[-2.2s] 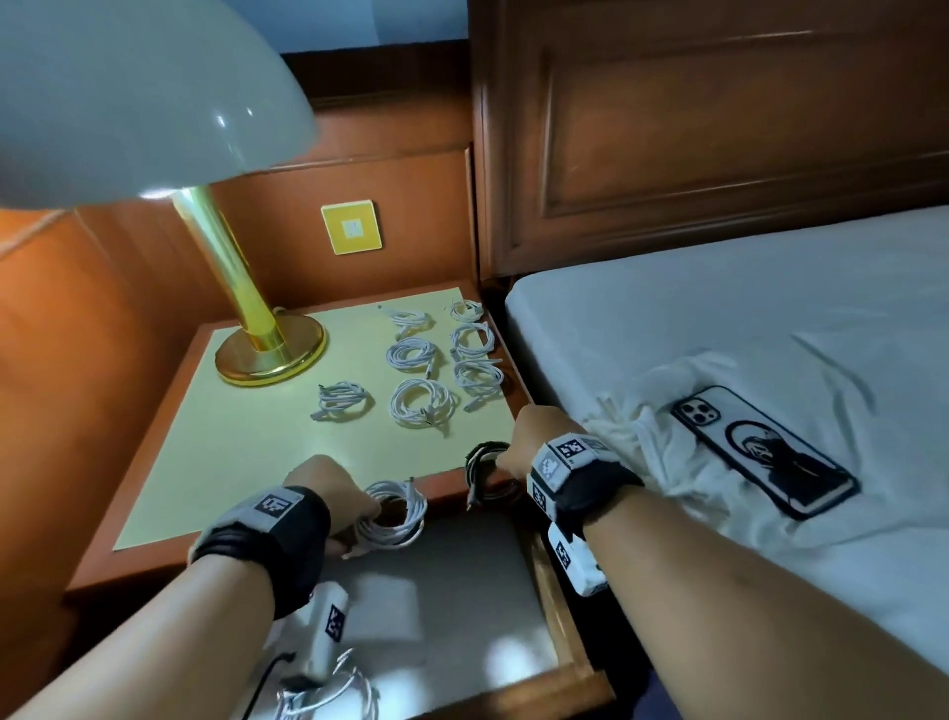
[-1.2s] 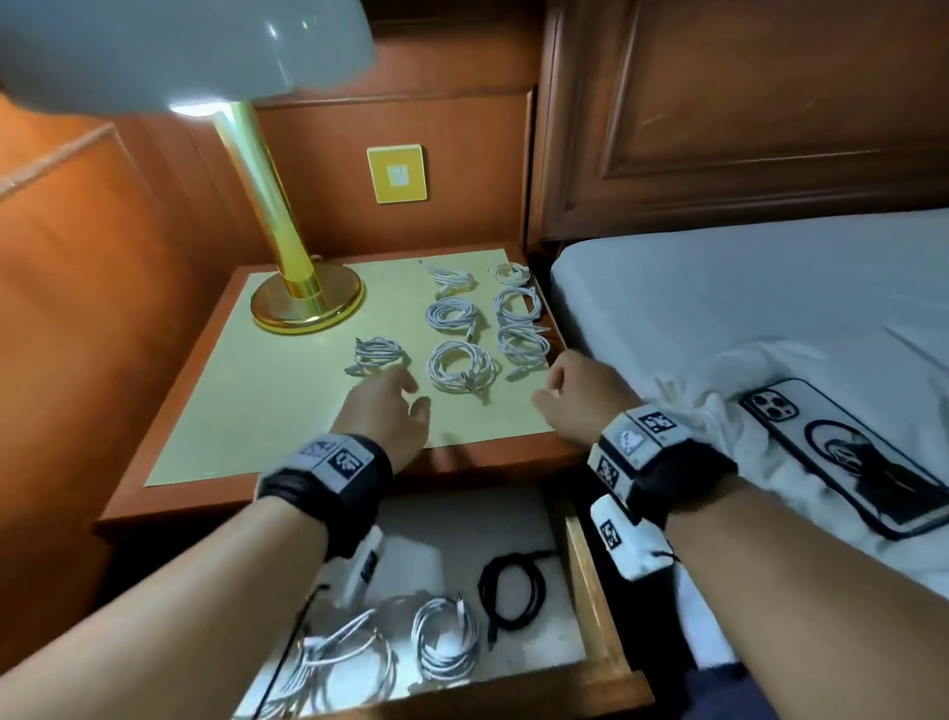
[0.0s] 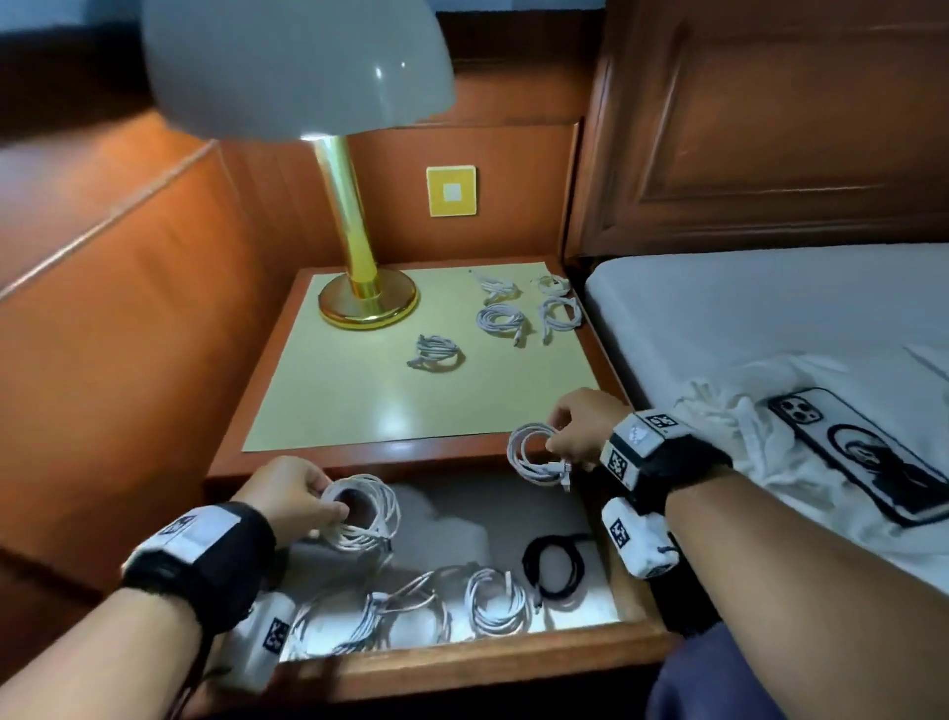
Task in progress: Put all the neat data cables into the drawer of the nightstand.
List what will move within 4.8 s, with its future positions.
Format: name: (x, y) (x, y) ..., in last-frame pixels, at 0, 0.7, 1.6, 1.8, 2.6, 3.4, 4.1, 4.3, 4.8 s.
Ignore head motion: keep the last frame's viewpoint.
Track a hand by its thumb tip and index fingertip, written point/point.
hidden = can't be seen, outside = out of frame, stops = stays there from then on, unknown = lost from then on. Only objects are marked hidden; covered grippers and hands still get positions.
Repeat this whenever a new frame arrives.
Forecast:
large white coiled cable: (360, 512) (339, 516) (338, 526) (338, 526) (338, 526) (338, 526) hidden hidden hidden
white coiled cable: (537, 453) (405, 519) (404, 528) stops
tightly coiled white cable: (434, 352) (434, 352) (434, 352) (434, 352) (407, 451) (476, 532) (467, 535) stops
grey-white coiled cable: (501, 321) (501, 321) (501, 321) (501, 321) (503, 427) (537, 513) stops
left hand: (346, 512)/(332, 518) (321, 520)/(315, 534) (406, 316)/(388, 350) (423, 320)/(409, 343) (393, 445)/(385, 450) (458, 537)/(449, 543) (472, 402)/(469, 396) (495, 395)/(470, 367) (516, 329)/(492, 273)
right hand: (554, 447)/(554, 447) (422, 527)/(419, 530) (519, 398)/(543, 336) (501, 387)/(519, 301) (499, 456)/(515, 446) (537, 527)/(553, 513) (574, 411)/(595, 398) (566, 394)/(601, 344) (534, 347)/(560, 306)

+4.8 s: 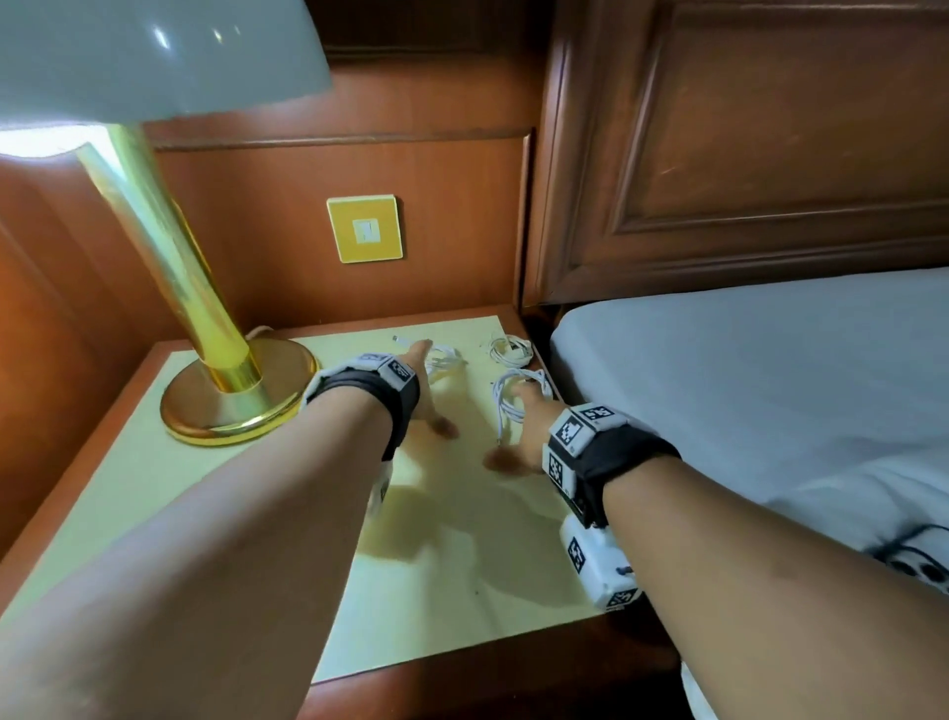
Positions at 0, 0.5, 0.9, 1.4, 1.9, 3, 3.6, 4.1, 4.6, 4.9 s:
small white bundled cable: (442, 358) (387, 501) outside outside hidden hidden hidden hidden hidden hidden
white looped cable: (519, 393) (511, 477) outside outside outside outside outside hidden hidden hidden
small off-white coiled cable: (510, 350) (510, 350) (510, 350) (510, 350) (510, 350) (510, 350) (487, 480) outside outside outside
left hand: (459, 429)/(421, 343) (390, 537)/(352, 540) outside outside outside/(185, 715) (344, 531)/(321, 455) (315, 634)/(291, 598) outside outside outside
right hand: (485, 457)/(519, 385) (517, 526)/(539, 520) outside outside (473, 698)/(488, 684) (469, 414)/(520, 335) (488, 521)/(501, 503) outside outside outside

